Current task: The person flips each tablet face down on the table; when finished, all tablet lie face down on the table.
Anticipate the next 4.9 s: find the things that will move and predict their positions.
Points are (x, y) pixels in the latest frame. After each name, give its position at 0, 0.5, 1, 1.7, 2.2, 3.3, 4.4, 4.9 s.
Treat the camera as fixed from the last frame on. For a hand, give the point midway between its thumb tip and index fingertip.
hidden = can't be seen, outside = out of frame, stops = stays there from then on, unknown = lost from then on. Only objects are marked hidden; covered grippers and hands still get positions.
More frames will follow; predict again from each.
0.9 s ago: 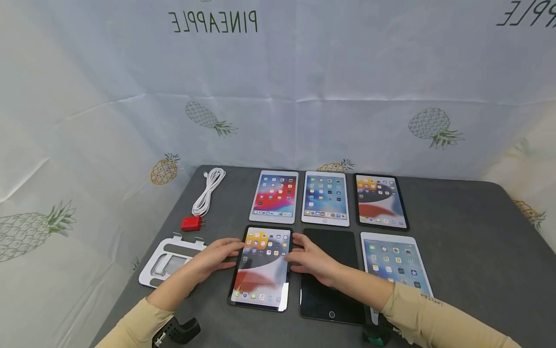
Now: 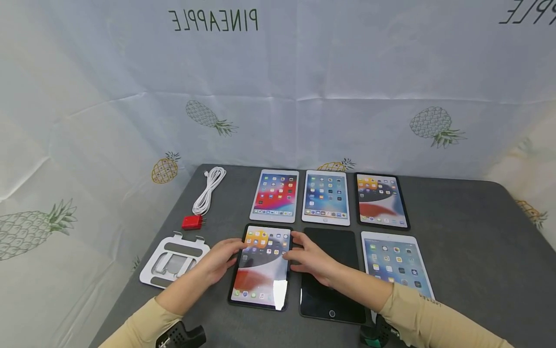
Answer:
silver tablet with black bezel: (261, 265) (261, 265) (258, 260) (271, 258) (281, 257) (286, 259) (265, 261) (262, 262)
left hand: (245, 246) (240, 245) (240, 235) (266, 227) (282, 235) (292, 280) (289, 289) (286, 294)
right hand: (287, 247) (288, 246) (285, 247) (269, 208) (281, 210) (292, 213) (289, 223) (286, 229)

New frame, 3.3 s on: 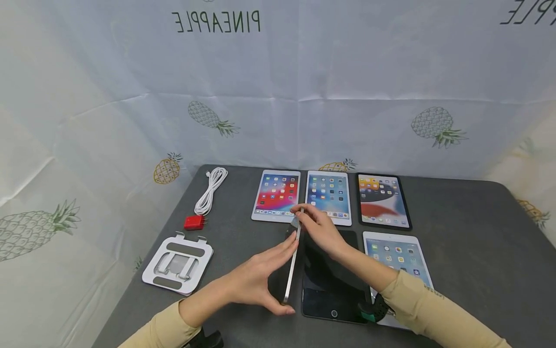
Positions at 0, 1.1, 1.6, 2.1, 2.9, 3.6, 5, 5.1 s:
silver tablet with black bezel: (288, 259) (268, 261) stops
left hand: (295, 280) (291, 289) (288, 294) (288, 297) (298, 277) (304, 258) (315, 257) (318, 257)
right hand: (294, 212) (290, 223) (288, 229) (288, 232) (295, 228) (350, 245) (355, 259) (352, 258)

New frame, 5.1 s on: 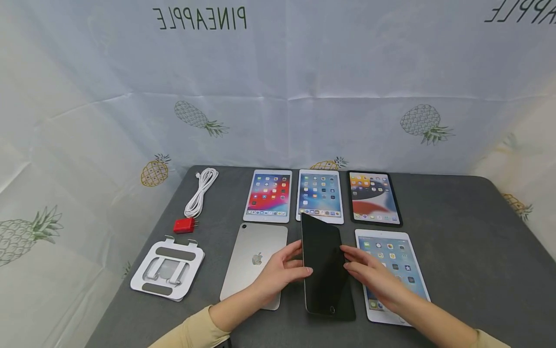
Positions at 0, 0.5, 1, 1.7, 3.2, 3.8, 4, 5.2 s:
left hand: (310, 257) (312, 256) (312, 255) (333, 265) (341, 288) (347, 293) (349, 297) (346, 307)
right hand: (344, 257) (314, 224) (298, 220) (312, 216) (329, 209) (328, 214) (330, 216) (331, 232)

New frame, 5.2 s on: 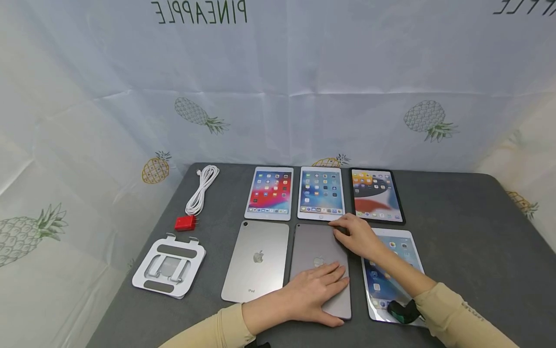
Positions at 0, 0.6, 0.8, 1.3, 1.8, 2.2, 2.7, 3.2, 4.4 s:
left hand: (348, 306) (348, 305) (348, 305) (348, 305) (349, 304) (359, 293) (367, 266) stops
right hand: (333, 230) (332, 231) (332, 231) (331, 232) (333, 234) (346, 232) (393, 236) (417, 248) (417, 250)

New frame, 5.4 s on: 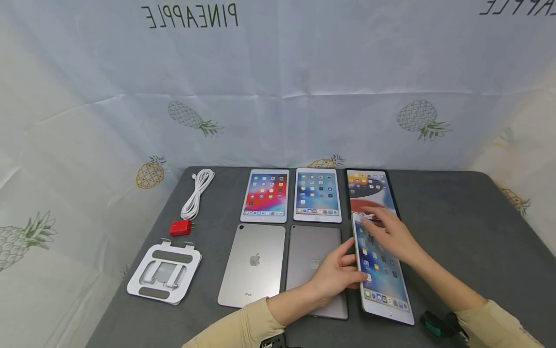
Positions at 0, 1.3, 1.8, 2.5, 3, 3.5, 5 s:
left hand: (364, 259) (395, 297) (400, 302) (378, 302) (381, 306) stops
right hand: (365, 219) (373, 205) (378, 208) (385, 213) (392, 216) (396, 219) (391, 235)

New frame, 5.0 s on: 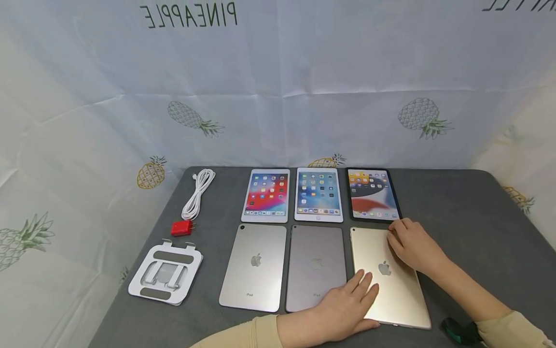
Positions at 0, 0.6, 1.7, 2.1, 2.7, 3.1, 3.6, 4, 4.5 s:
white tablet with red and blue wallpaper: (267, 195) (267, 195) (267, 195) (267, 195) (266, 196) (265, 195) (265, 188) (275, 185) (285, 178)
left hand: (381, 309) (369, 289) (246, 211) (240, 213) (241, 210) (243, 207) (246, 195) (264, 191) (283, 194)
right hand: (393, 235) (359, 223) (295, 215) (285, 217) (284, 217) (283, 217) (280, 218) (286, 200) (286, 165)

